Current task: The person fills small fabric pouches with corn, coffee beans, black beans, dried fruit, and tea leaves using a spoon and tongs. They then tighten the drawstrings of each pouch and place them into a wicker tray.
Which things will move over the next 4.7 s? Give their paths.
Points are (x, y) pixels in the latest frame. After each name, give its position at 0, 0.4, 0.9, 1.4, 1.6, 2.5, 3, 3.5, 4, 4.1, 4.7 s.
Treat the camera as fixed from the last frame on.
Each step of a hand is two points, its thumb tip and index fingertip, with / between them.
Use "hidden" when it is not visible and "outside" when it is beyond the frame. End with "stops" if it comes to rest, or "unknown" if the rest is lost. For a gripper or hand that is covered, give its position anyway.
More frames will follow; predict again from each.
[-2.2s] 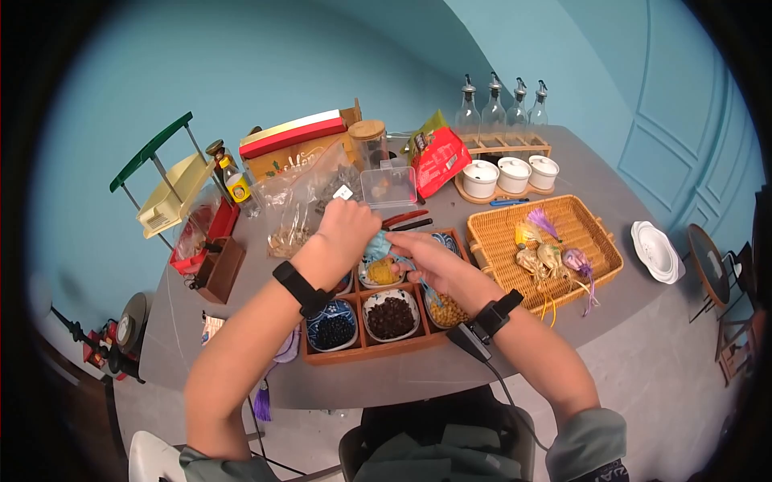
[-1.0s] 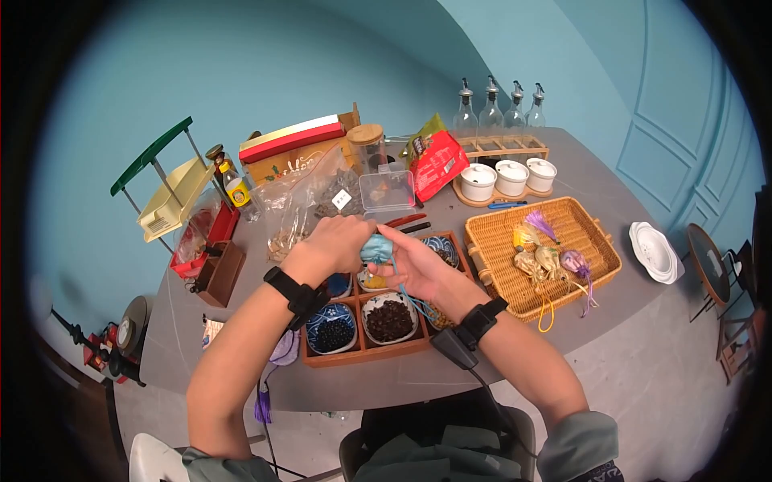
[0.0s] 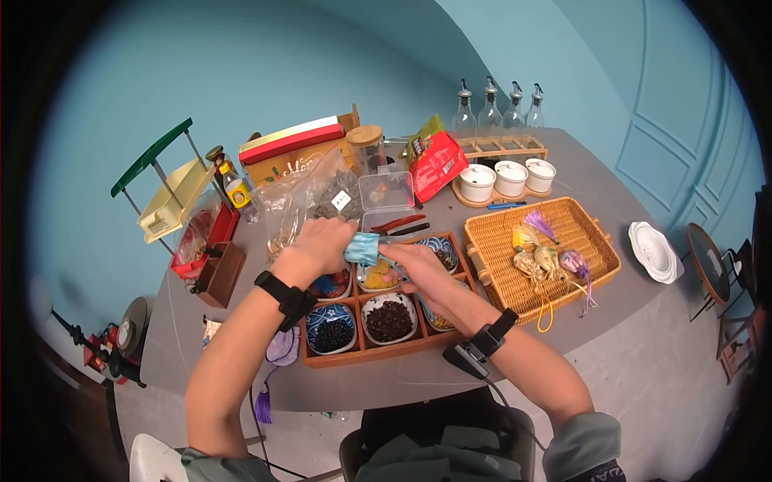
light blue drawstring pouch with blue tassel: (362, 248) (353, 247) (288, 344) (325, 374) (317, 392) (234, 377) (202, 336) (224, 342) (237, 349) (238, 350) (246, 356)
left hand: (338, 258)/(345, 236) (342, 258)/(345, 227) (326, 318)/(272, 300) (340, 400)/(302, 359) (310, 403)/(306, 381) (221, 381)/(221, 377) (198, 350)/(193, 335) (229, 361)/(217, 339) (233, 369)/(227, 349) (235, 368)/(229, 349) (259, 387)/(249, 368)
right hand: (382, 246)/(376, 255) (381, 260)/(376, 266) (351, 397)/(327, 321) (351, 384)/(339, 345) (340, 391)/(327, 367) (349, 421)/(336, 384) (362, 425)/(352, 412) (372, 429)/(363, 424) (377, 435)/(368, 427) (383, 434)/(374, 426) (568, 268)/(573, 256)

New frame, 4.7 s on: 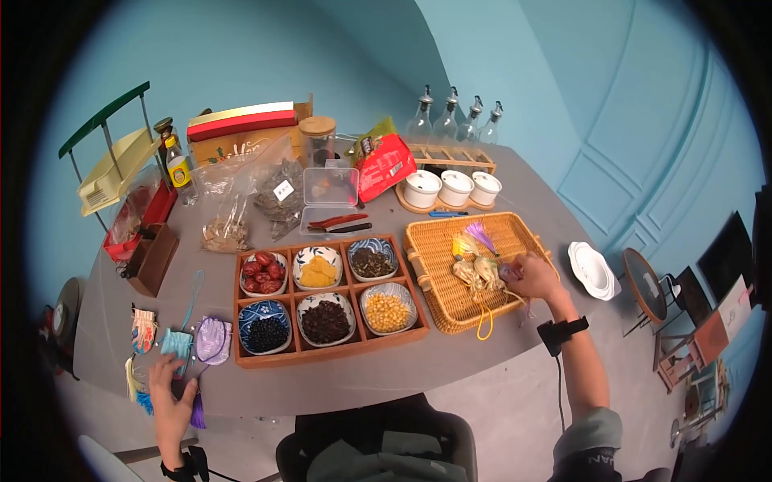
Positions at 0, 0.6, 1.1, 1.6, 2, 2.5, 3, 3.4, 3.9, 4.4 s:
mauve drawstring pouch with purple tassel: (511, 272) (566, 229) (334, 442) (341, 428) (344, 427) (344, 428) (345, 420) (339, 421) (339, 429) (327, 439)
left hand: (191, 388)/(180, 367) (281, 444)/(277, 433) (329, 449)/(329, 429) (329, 426)/(330, 420) (333, 429)/(333, 424) (337, 439)/(334, 423) (325, 427)/(321, 420) (321, 427)/(319, 422) (334, 434)/(332, 427) (342, 452)/(340, 422)
right hand: (509, 279)/(514, 269) (587, 237)/(587, 224) (339, 454)/(324, 432) (369, 392)/(364, 368) (361, 428)/(356, 396) (360, 431)/(360, 421) (362, 426)/(367, 419) (364, 423)/(368, 407) (356, 436)/(354, 426) (366, 446)/(353, 440)

